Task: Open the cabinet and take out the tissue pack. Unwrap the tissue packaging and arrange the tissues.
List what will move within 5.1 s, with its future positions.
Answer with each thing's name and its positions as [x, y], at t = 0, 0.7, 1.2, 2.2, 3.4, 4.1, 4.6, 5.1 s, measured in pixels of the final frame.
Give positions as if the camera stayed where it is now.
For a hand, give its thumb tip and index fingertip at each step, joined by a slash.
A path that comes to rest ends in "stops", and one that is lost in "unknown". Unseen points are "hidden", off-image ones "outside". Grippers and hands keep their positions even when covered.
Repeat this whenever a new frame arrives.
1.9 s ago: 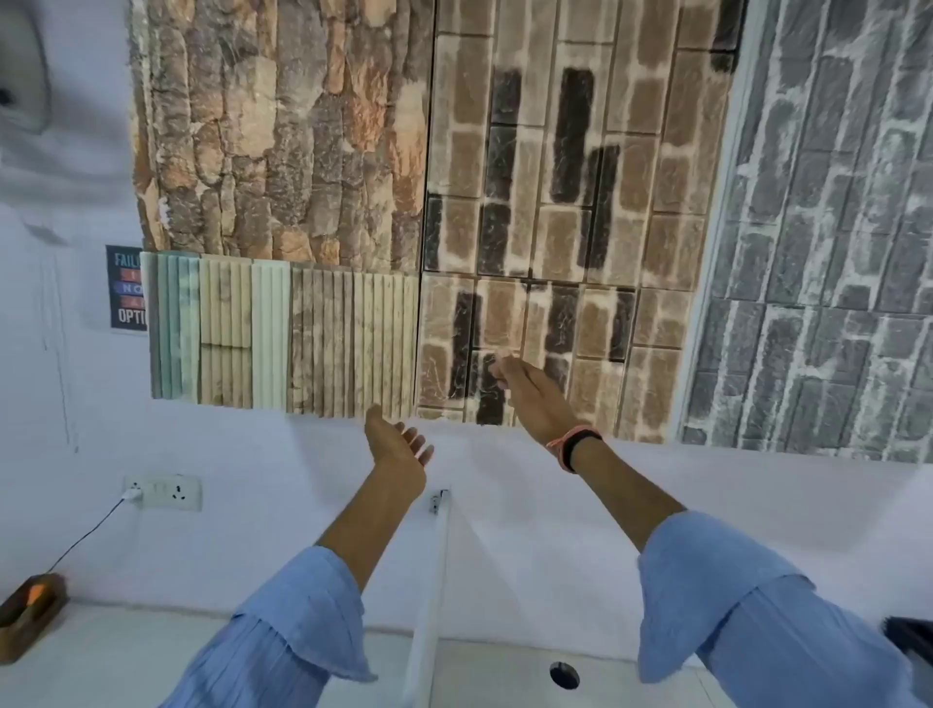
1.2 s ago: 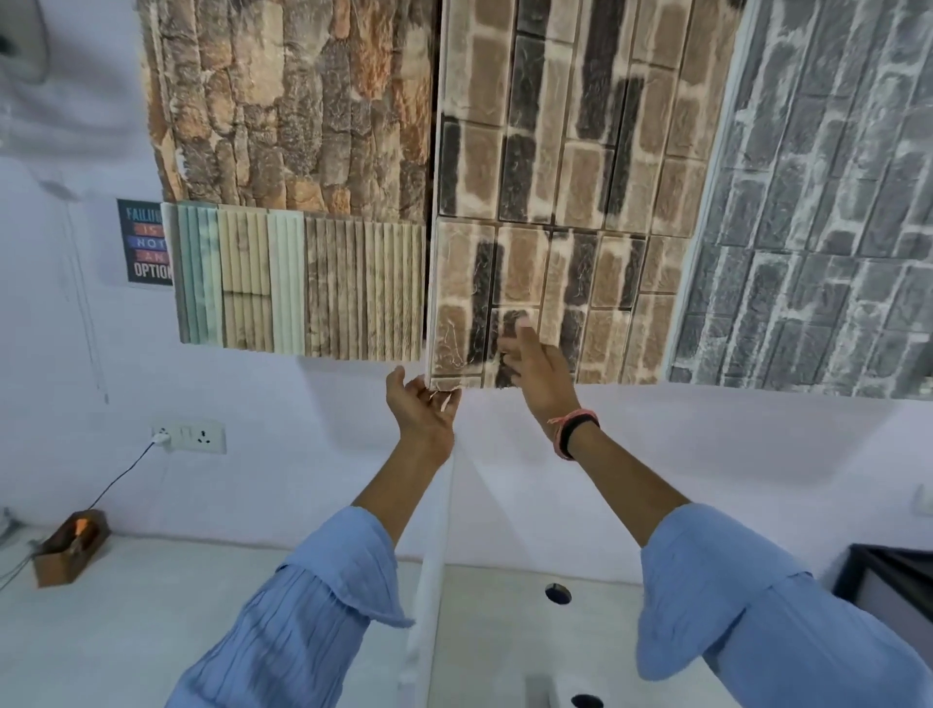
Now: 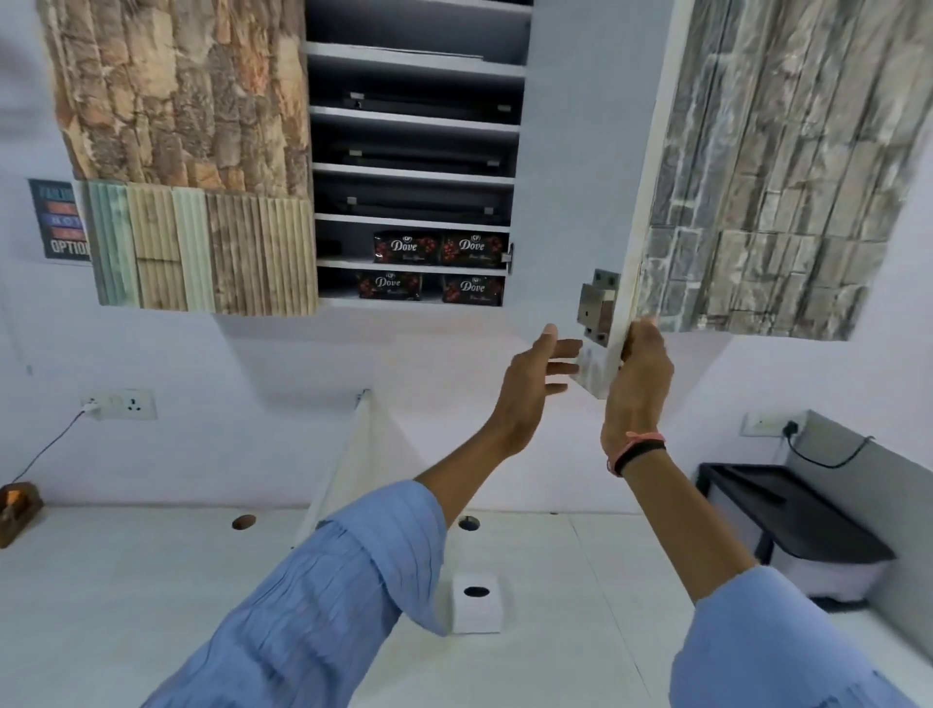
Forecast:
brick-patterned cabinet door: [595, 182] [594, 228] [594, 228] [594, 228] [594, 228] hidden hidden hidden
Dove plastic tissue wrapper: [389, 285] [389, 285] [389, 285] [384, 298] [403, 469] [408, 580] [394, 601] [363, 594]
stack of white tissues: hidden hidden hidden [386, 276] [400, 406] [433, 505] [444, 496] [395, 518]
left hand: [549, 330]/[582, 349] [332, 276]/[364, 286] [322, 282]/[348, 291] [322, 314]/[345, 318] [387, 469]/[391, 460] [385, 576]/[388, 573] [369, 602]/[371, 596] [357, 606]/[365, 601]
right hand: [643, 318]/[623, 315] [421, 295]/[413, 300] [417, 294]/[410, 302] [401, 291]/[409, 301] [445, 439]/[436, 441] [452, 562]/[451, 567] [472, 548]/[468, 545] [401, 575]/[399, 584]

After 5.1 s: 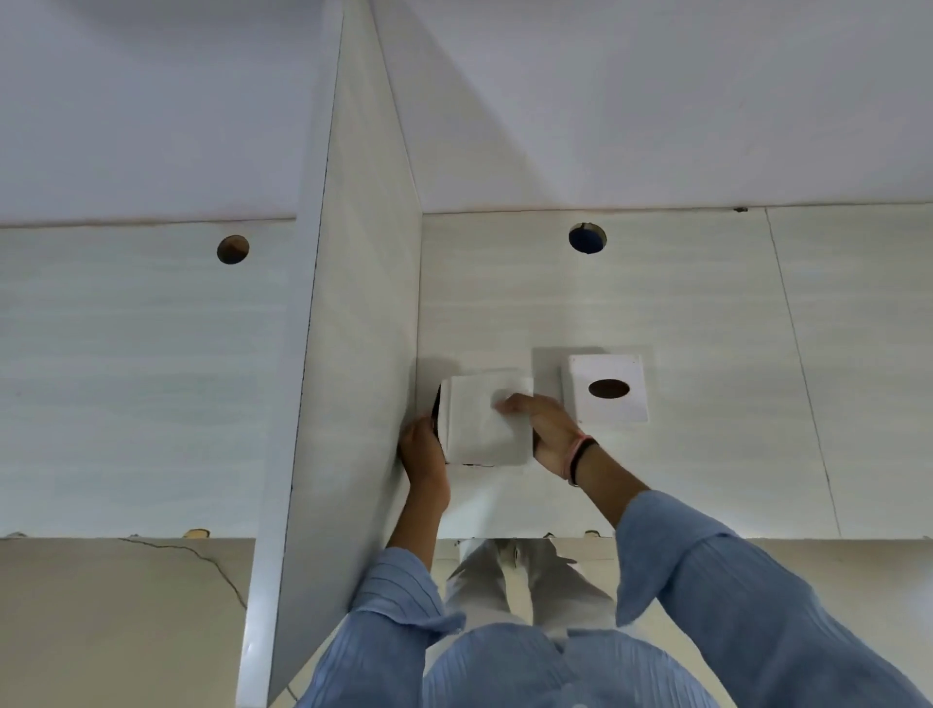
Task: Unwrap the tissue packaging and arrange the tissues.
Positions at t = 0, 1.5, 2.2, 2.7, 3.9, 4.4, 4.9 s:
stack of white tissues: [485, 419] [482, 446] [482, 446] [482, 446] [482, 446] [482, 446] [492, 429]
white tissue box: [605, 390] [588, 388] [590, 408] [630, 409] [615, 421] stops
grey square tissue box lid: hidden hidden [549, 401] [515, 392] [519, 394] [614, 383] [662, 423]
left hand: [431, 428]/[442, 427] [521, 396]/[509, 384] [562, 398]/[570, 396] [501, 380]/[524, 381] [495, 381]/[535, 379] [544, 386]/[557, 384] [472, 423]/[457, 407]
right hand: [495, 412]/[490, 406] [578, 395]/[603, 370] [594, 419]/[589, 383] [646, 406]/[610, 404] [637, 442]/[630, 454] [650, 404]/[643, 398] [703, 438]/[688, 431]

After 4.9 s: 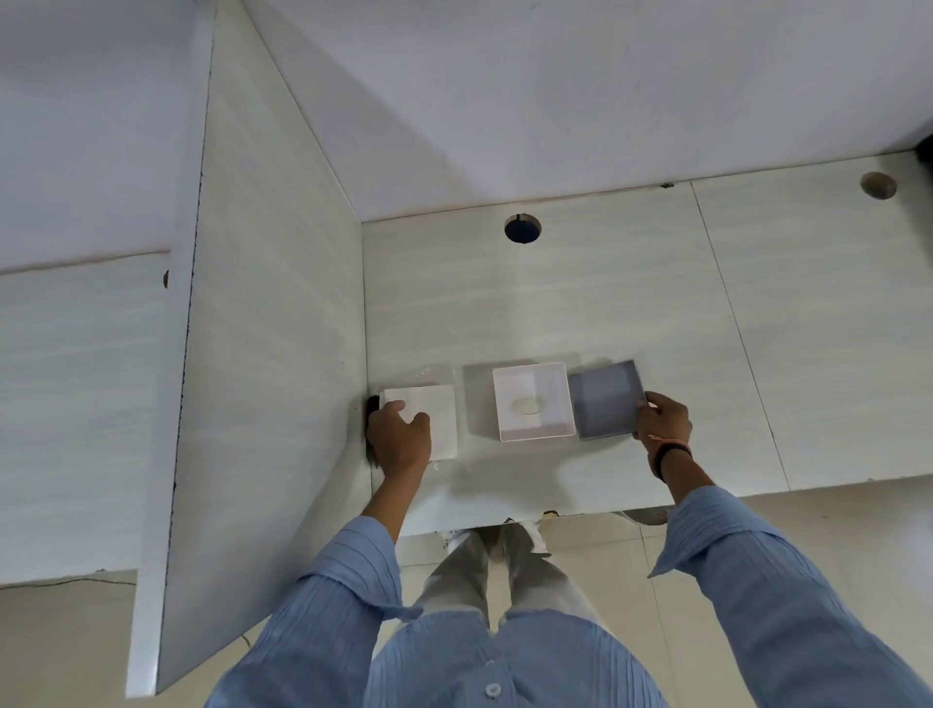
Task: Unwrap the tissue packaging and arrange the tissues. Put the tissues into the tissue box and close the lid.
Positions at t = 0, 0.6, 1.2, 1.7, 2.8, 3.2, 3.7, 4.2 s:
stack of white tissues: [423, 419] [421, 417] [416, 415] [422, 413] [449, 412] [475, 420] [487, 409] [469, 401]
left hand: [418, 418]/[404, 405] [426, 430]/[393, 422] [423, 429]/[397, 427] [429, 422]/[409, 410] [424, 380]/[450, 389] [426, 442]/[386, 436] [397, 414]/[395, 428] [455, 393]/[452, 395]
right hand: [644, 407]/[631, 403] [561, 400]/[551, 396] [470, 454]/[445, 430] [470, 426]/[455, 415] [476, 388]/[467, 390] [505, 403]/[500, 402] [514, 394]/[509, 393] [504, 389]/[492, 386]

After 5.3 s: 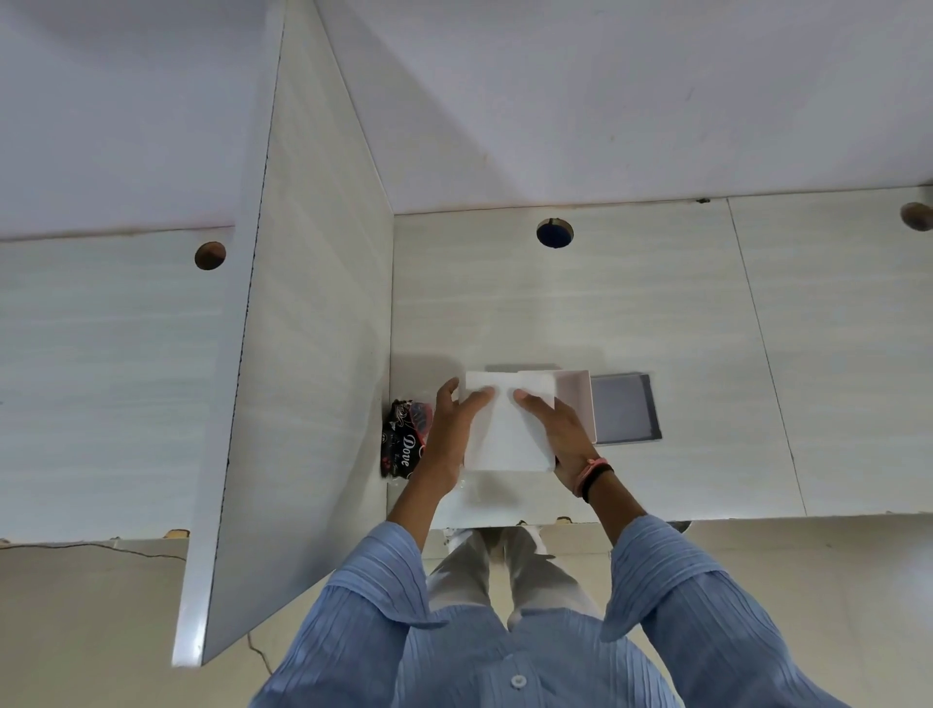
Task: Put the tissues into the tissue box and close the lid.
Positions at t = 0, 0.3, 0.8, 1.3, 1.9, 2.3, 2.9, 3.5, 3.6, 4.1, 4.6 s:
stack of white tissues: [509, 420] [506, 427] [557, 416] [579, 403] [579, 395] [581, 389] [579, 389] [570, 387] stops
left hand: [496, 389]/[473, 381] [495, 396]/[486, 391] [534, 411]/[531, 401] [536, 413]/[540, 407] [533, 412]/[535, 409] [523, 399]/[517, 385] [536, 412]/[543, 400] [539, 417]/[535, 400] [535, 430]/[530, 402] [532, 419]/[540, 391] [524, 399]/[537, 386]
right hand: [516, 392]/[505, 397] [518, 389]/[503, 393] [562, 395]/[555, 394] [575, 398]/[582, 399] [587, 402]/[582, 410] [594, 395]/[603, 372] [577, 420]/[564, 399] [572, 423]/[567, 393] [574, 430]/[569, 388] [569, 422]/[561, 382] [586, 386]/[582, 386]

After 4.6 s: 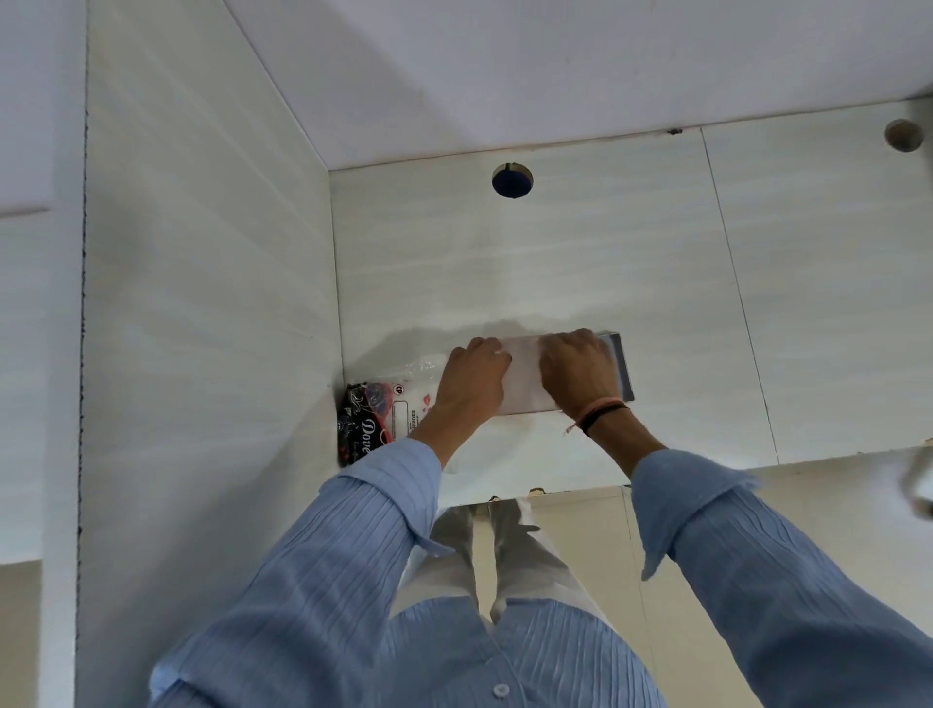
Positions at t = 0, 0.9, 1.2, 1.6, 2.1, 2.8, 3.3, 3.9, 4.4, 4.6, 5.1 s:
stack of white tissues: [522, 375] [525, 396] [525, 396] [525, 396] hidden hidden hidden [515, 339] stops
white tissue box: [522, 387] [522, 387] [522, 387] [522, 387] hidden hidden [522, 329] [515, 346] stops
grey square tissue box lid: [615, 363] [580, 306] [532, 322] [524, 362] [520, 374] [520, 376] [524, 360] hidden hidden hidden hidden
left hand: [487, 374]/[501, 357] [483, 334]/[485, 328] [489, 330]/[498, 327] [489, 374]/[484, 362] [482, 388]/[481, 373] [479, 392]/[485, 383] [482, 373]/[492, 354] [488, 366]/[495, 354] [482, 374]/[484, 356] [483, 374]/[487, 359] [406, 400]/[395, 363]
right hand: [552, 355]/[549, 355] [604, 318]/[597, 328] [573, 331]/[557, 326] [576, 383]/[555, 382] [562, 384]/[553, 380] [561, 387]/[565, 371] [569, 313]/[560, 339] [548, 364]/[554, 347] [547, 373]/[554, 353] [545, 372]/[553, 353] [560, 381]/[564, 378]

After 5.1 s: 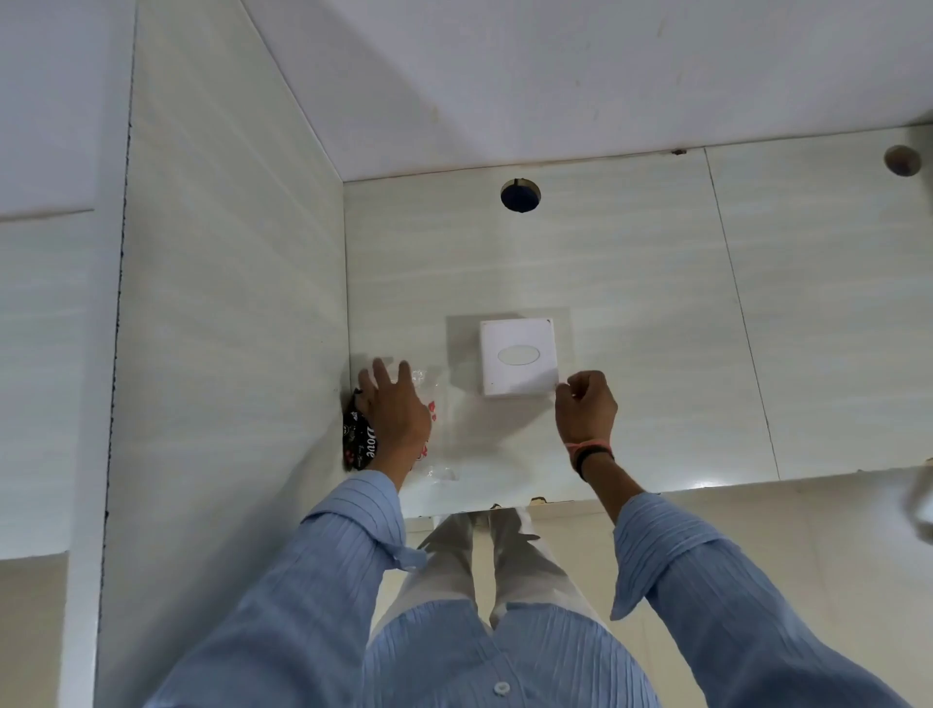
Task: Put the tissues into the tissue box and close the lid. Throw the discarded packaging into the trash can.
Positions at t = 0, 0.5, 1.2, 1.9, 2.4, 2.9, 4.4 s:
Dove plastic tissue wrapper: [376, 428] [451, 427] [497, 506] outside outside outside [741, 530]
left hand: [411, 406]/[401, 370] [399, 401]/[412, 387] [495, 499]/[476, 441] [635, 645]/[641, 629] outside [786, 671]/[798, 655] [700, 513]/[703, 504]
right hand: [563, 391]/[567, 388] [487, 400]/[473, 421] [515, 468]/[513, 455] [685, 688]/[666, 667] outside [825, 698]/[809, 682] [697, 520]/[687, 522]

